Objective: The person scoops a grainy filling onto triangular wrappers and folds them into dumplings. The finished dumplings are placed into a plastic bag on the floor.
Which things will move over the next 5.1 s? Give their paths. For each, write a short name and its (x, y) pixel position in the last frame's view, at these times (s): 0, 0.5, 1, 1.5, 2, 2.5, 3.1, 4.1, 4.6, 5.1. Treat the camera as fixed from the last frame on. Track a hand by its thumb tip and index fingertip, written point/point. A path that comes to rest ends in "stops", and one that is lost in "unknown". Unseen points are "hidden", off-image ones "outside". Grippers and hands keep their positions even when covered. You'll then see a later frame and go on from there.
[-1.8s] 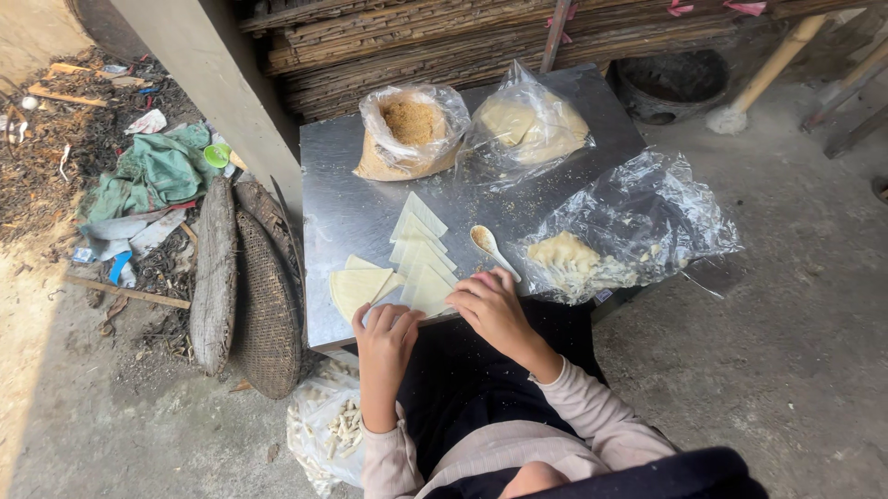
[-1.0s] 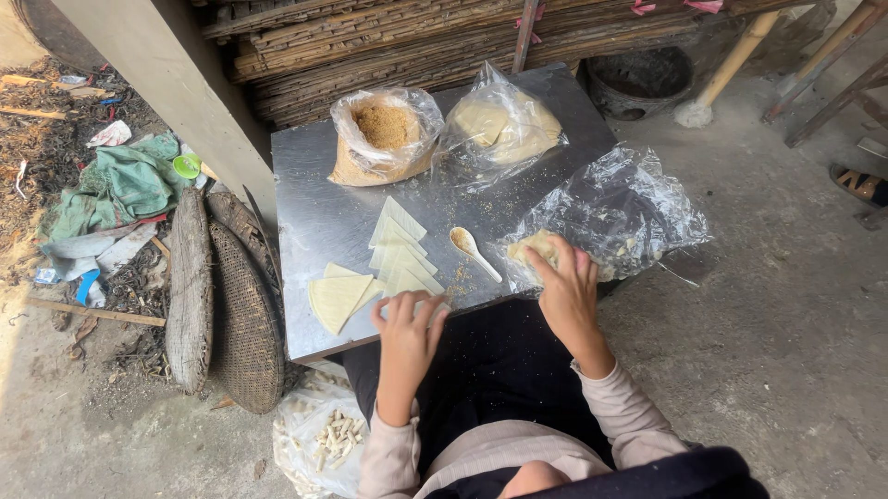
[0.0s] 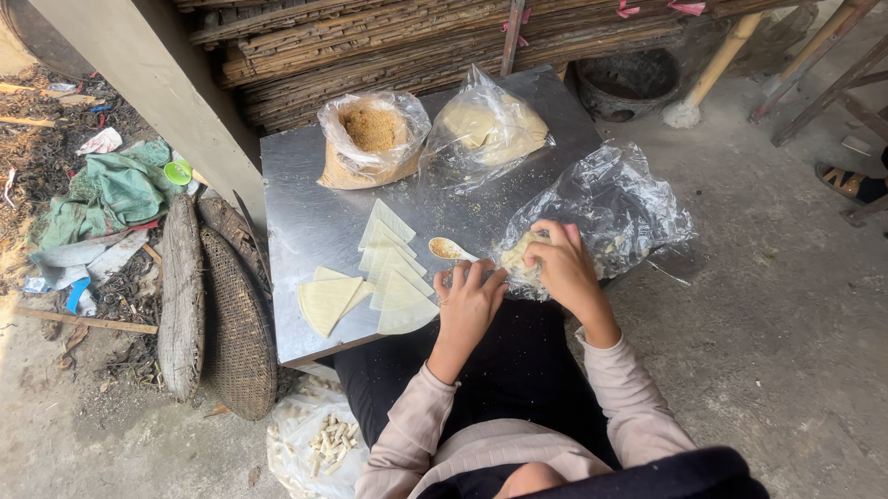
left hand: (505, 285)/(502, 269) (503, 285)/(497, 277) (417, 300)/(417, 288) (411, 306)/(374, 278) stops
right hand: (546, 261)/(532, 264) (561, 252)/(538, 249) (504, 276)/(477, 269) (435, 289)/(396, 282) (436, 274)/(394, 266) (430, 293)/(391, 279) (439, 260)/(392, 250) (439, 249)/(391, 233) (432, 279)/(391, 262) (432, 277)/(387, 272)

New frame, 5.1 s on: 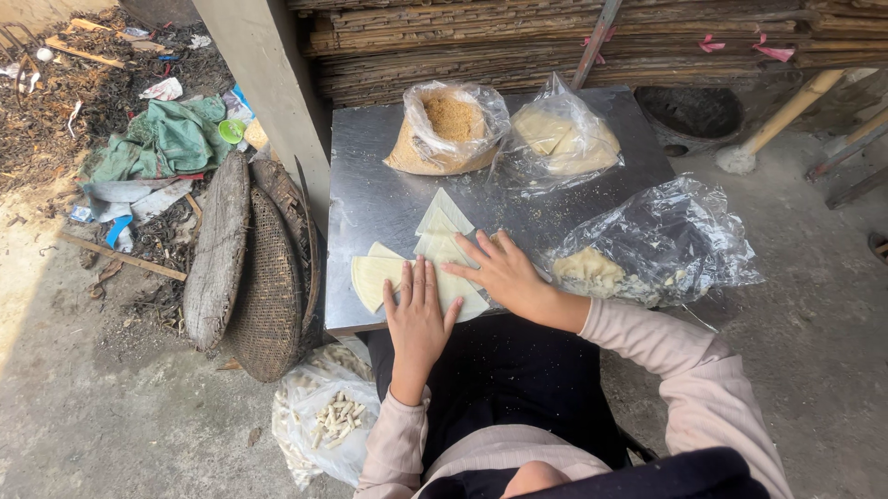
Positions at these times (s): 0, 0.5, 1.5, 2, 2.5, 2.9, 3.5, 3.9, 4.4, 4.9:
left hand: (461, 296)/(426, 263) (460, 297)/(426, 264) (459, 299)/(432, 267) (439, 255)/(425, 233) (435, 251)/(422, 233) (438, 249)/(427, 225) (442, 252)/(424, 225) (442, 254)/(422, 228) stops
right hand: (484, 273)/(442, 261) (477, 233)/(432, 242) (486, 220)/(438, 198) (478, 217)/(436, 198) (470, 215)/(431, 200) (483, 209)/(436, 189) (475, 219)/(441, 215) (466, 204)/(433, 202) (458, 191)/(429, 183) (453, 183)/(441, 175)

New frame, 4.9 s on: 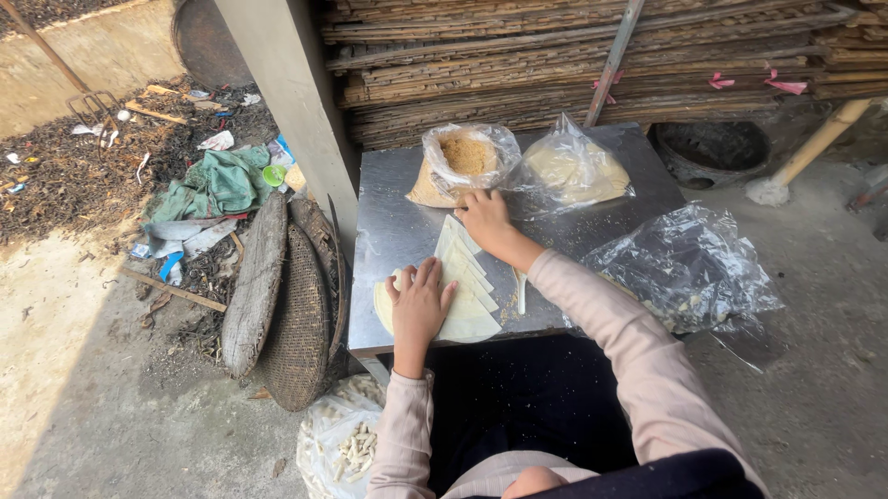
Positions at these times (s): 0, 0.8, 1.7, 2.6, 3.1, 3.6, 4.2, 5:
white plastic spoon: (520, 286) (520, 286) (549, 265) (504, 190) (487, 162) (496, 306) (495, 313) (530, 291)
left hand: (456, 285)/(436, 264) (455, 286)/(438, 265) (467, 351)/(464, 341) (464, 343)/(462, 336) (464, 345)/(461, 340) (465, 346)/(462, 340) (464, 348)/(461, 340) (466, 351)/(469, 332)
right hand: (470, 218)/(458, 211) (489, 218)/(471, 209) (560, 294)/(549, 272) (488, 166)/(486, 157) (521, 152)/(505, 154) (521, 292)/(507, 294) (525, 310)/(510, 305) (558, 285)/(550, 278)

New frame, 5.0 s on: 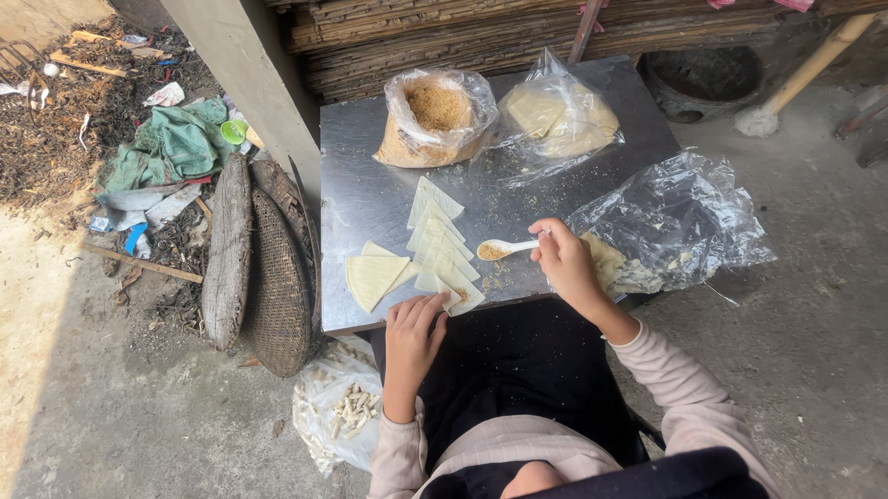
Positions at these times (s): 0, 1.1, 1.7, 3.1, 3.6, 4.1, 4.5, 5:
triangular dough wrapper: (457, 294) (447, 297) (446, 291) (442, 275) (439, 270) (438, 272) (433, 254) (439, 243)
left hand: (444, 314)/(446, 295) (442, 298)/(443, 290) (446, 297)/(443, 289) (438, 277)/(439, 270) (436, 275)/(433, 266) (437, 275)/(428, 266) (437, 287)/(435, 282) (436, 288)/(435, 280)
right hand: (538, 237)/(530, 230) (454, 303)/(452, 287) (453, 298)/(455, 286) (446, 275)/(445, 270) (445, 272)/(442, 267) (445, 271)/(441, 254) (446, 254)/(441, 236) (447, 238)/(450, 210)

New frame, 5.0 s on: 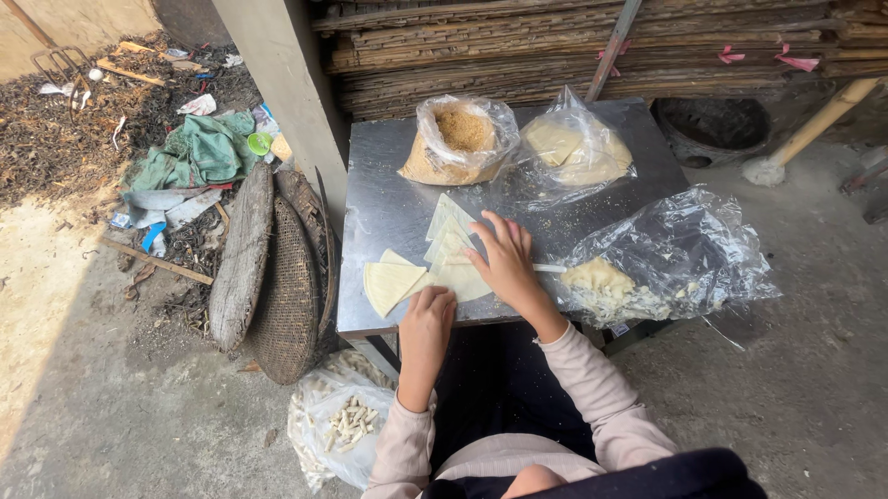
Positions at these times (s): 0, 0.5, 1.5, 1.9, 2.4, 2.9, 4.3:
triangular dough wrapper: (458, 259) (439, 272) hidden hidden hidden hidden hidden
plastic bag of rolled dumplings: (344, 424) (344, 424) (349, 428) (337, 431) (328, 422) (356, 424) (359, 410)
left hand: (452, 303)/(452, 295) (439, 304)/(424, 277) (375, 440)/(360, 435) (335, 438)/(321, 430) (297, 417)/(286, 408) (325, 423)/(312, 429) (320, 397)/(291, 389)
right hand: (465, 255)/(470, 229) (460, 274)/(461, 265) (650, 345)/(649, 334) (409, 423)/(397, 426) (351, 447)/(343, 441) (350, 451)/(335, 441) (355, 442)/(342, 431)

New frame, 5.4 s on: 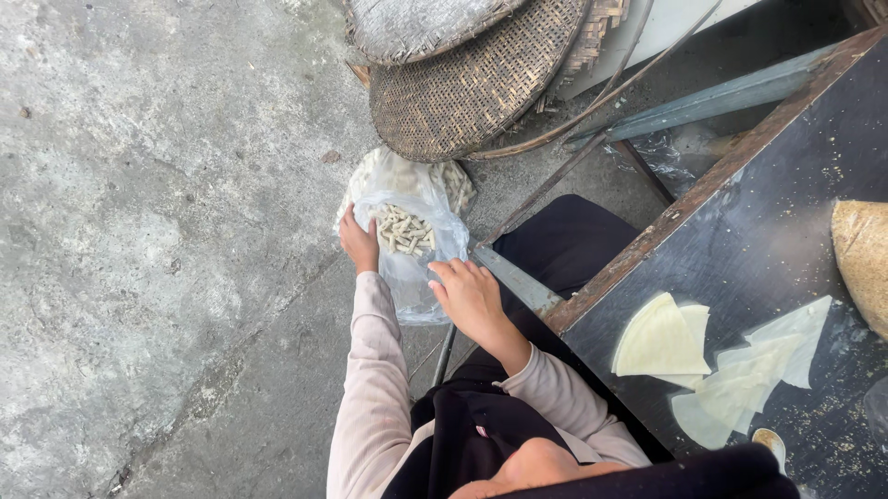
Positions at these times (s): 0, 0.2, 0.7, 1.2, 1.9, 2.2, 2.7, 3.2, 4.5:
white plastic spoon: (771, 449) (771, 449) (771, 449) (771, 449) (771, 449) (771, 449) (824, 414) (806, 407) outside
plastic bag of rolled dumplings: (408, 249) (402, 248) (383, 231) (374, 235) (421, 234) (458, 237) stops
left hand: (377, 213)/(347, 195) (381, 262)/(355, 260) (336, 217)/(329, 215) (436, 242)/(419, 213) (481, 216)/(467, 190) (434, 211)/(429, 193) (711, 414)/(742, 414) (737, 405)/(745, 400) (755, 409)/(758, 403)
right hand: (431, 284)/(432, 265) (432, 280)/(432, 260) (430, 268)/(431, 251) (429, 265)/(425, 248) (498, 383)/(486, 371) (698, 469)/(707, 460) (838, 439)/(832, 435) (827, 431)/(829, 427) outside

